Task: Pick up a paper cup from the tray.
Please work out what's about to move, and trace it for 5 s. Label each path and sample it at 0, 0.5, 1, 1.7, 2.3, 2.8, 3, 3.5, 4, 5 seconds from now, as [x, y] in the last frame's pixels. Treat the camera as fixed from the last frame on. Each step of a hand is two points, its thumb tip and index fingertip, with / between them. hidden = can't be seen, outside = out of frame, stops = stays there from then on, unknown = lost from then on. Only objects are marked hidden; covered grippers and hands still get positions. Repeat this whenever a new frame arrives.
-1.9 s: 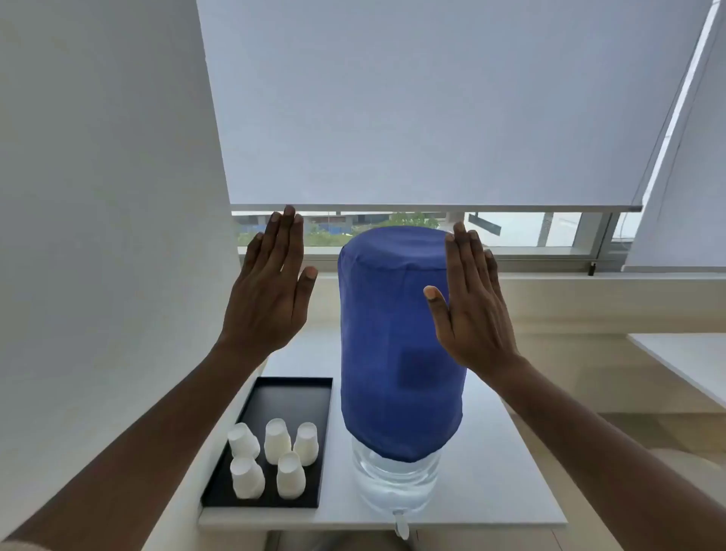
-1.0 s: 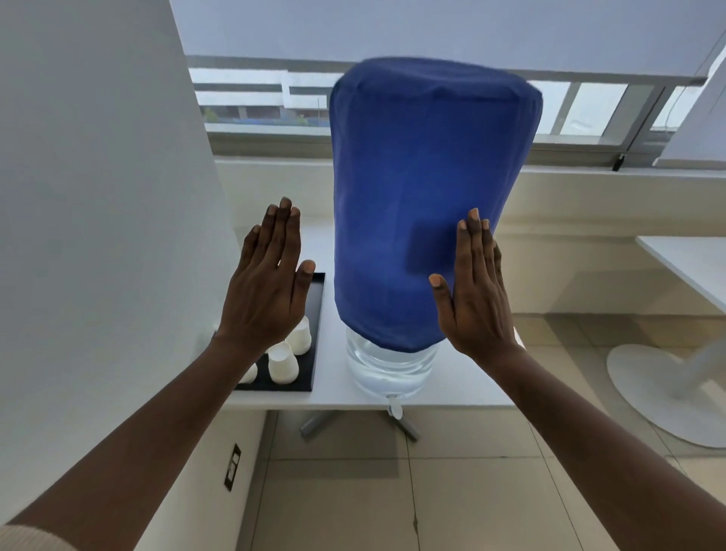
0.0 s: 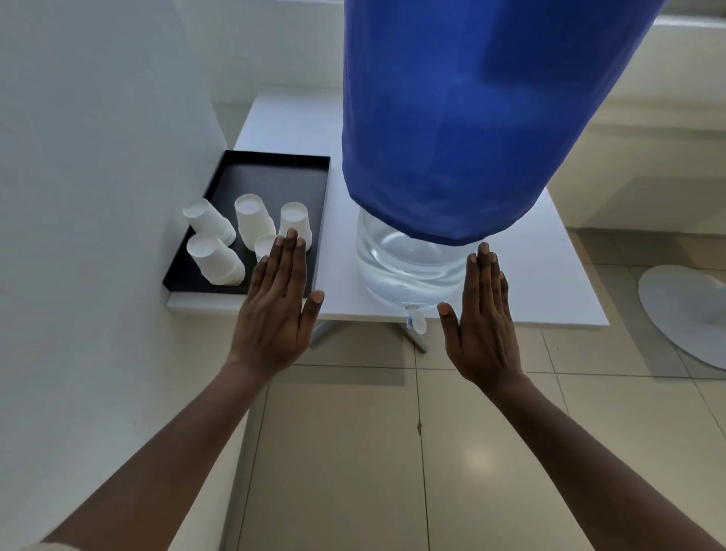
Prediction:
white paper cup: [265, 247] [265, 247] [265, 247] [268, 254] [268, 254] [267, 231] [274, 233] [322, 297] [359, 309] [404, 362]
left hand: [315, 287]/[295, 241] [312, 313]/[288, 271] [280, 287]/[242, 259] [279, 283]/[264, 264] [274, 284]/[266, 267] [292, 285]/[246, 262] [268, 284]/[256, 279] [307, 287]/[349, 316] [348, 292]/[356, 296] [419, 379]/[397, 336]
right hand: [446, 298]/[476, 253] [412, 322]/[430, 286] [306, 273]/[319, 241] [271, 278]/[283, 241] [269, 278]/[285, 231] [263, 261]/[286, 206] [267, 268]/[293, 205] [311, 324]/[331, 281] [359, 337]/[393, 280] [385, 376]/[411, 344]

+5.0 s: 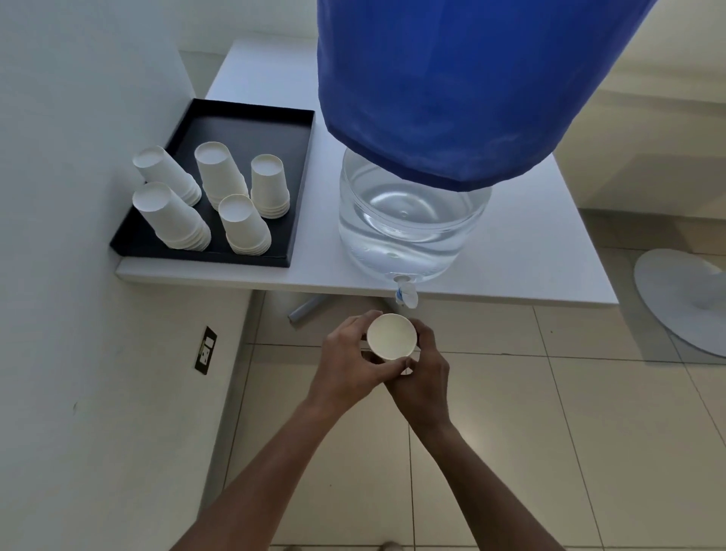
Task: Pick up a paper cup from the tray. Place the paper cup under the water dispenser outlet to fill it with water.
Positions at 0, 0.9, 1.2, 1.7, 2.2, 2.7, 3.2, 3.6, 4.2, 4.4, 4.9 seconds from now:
white paper cup: [391, 340] [403, 310] [409, 310] [407, 311] [401, 311] [401, 310] [403, 311] [402, 310] [406, 312] stops
left hand: [409, 359]/[385, 311] [409, 322]/[397, 288] [402, 309]/[406, 290] [407, 291]/[409, 284] [412, 274]/[405, 280] [414, 276]/[407, 283] [414, 276]/[407, 279] [418, 274]/[404, 286] [415, 273]/[397, 292] [416, 271]/[407, 292] [415, 290]/[409, 293]
right hand: [369, 356]/[400, 320] [379, 316]/[408, 297] [384, 315]/[409, 296] [382, 313]/[409, 295] [377, 312]/[406, 297] [377, 312]/[407, 296] [379, 311]/[408, 297] stops

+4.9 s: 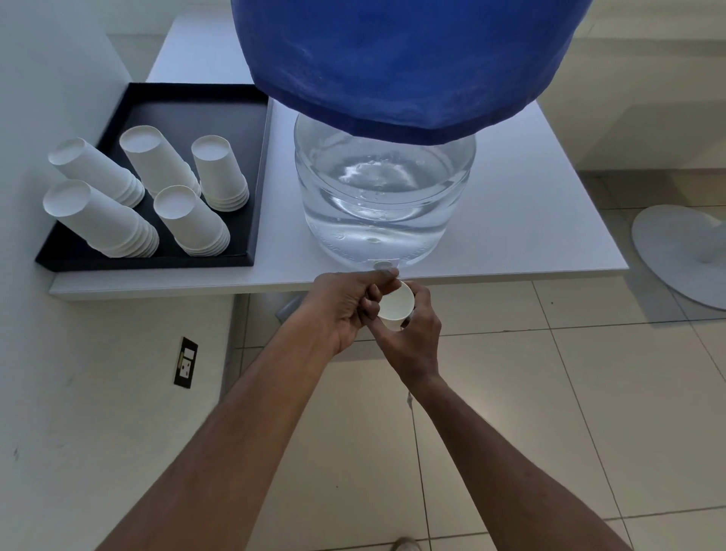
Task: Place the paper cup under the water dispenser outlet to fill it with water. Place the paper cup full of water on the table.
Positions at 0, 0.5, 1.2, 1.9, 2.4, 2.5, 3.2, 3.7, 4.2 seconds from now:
white paper cup: [395, 303] [397, 306] [397, 307] [441, 327] [527, 273] [544, 251] [544, 210] [523, 221] [523, 224]
white dispenser tap lever: [386, 269] [389, 283] stops
left hand: [397, 278]/[390, 282] [392, 296]/[392, 301] [353, 269]/[371, 299] [406, 325]/[416, 339] [492, 280]/[499, 282] [506, 258]/[512, 262] [501, 195]/[505, 221] [493, 193]/[515, 219] [488, 205]/[502, 229]
right hand: [363, 304]/[395, 287] [368, 311]/[396, 289] [370, 314]/[399, 291] [416, 337]/[448, 307] [497, 281]/[535, 245] [511, 259]/[551, 224] [516, 216]/[552, 196] [500, 224]/[532, 208] [501, 237]/[538, 216]

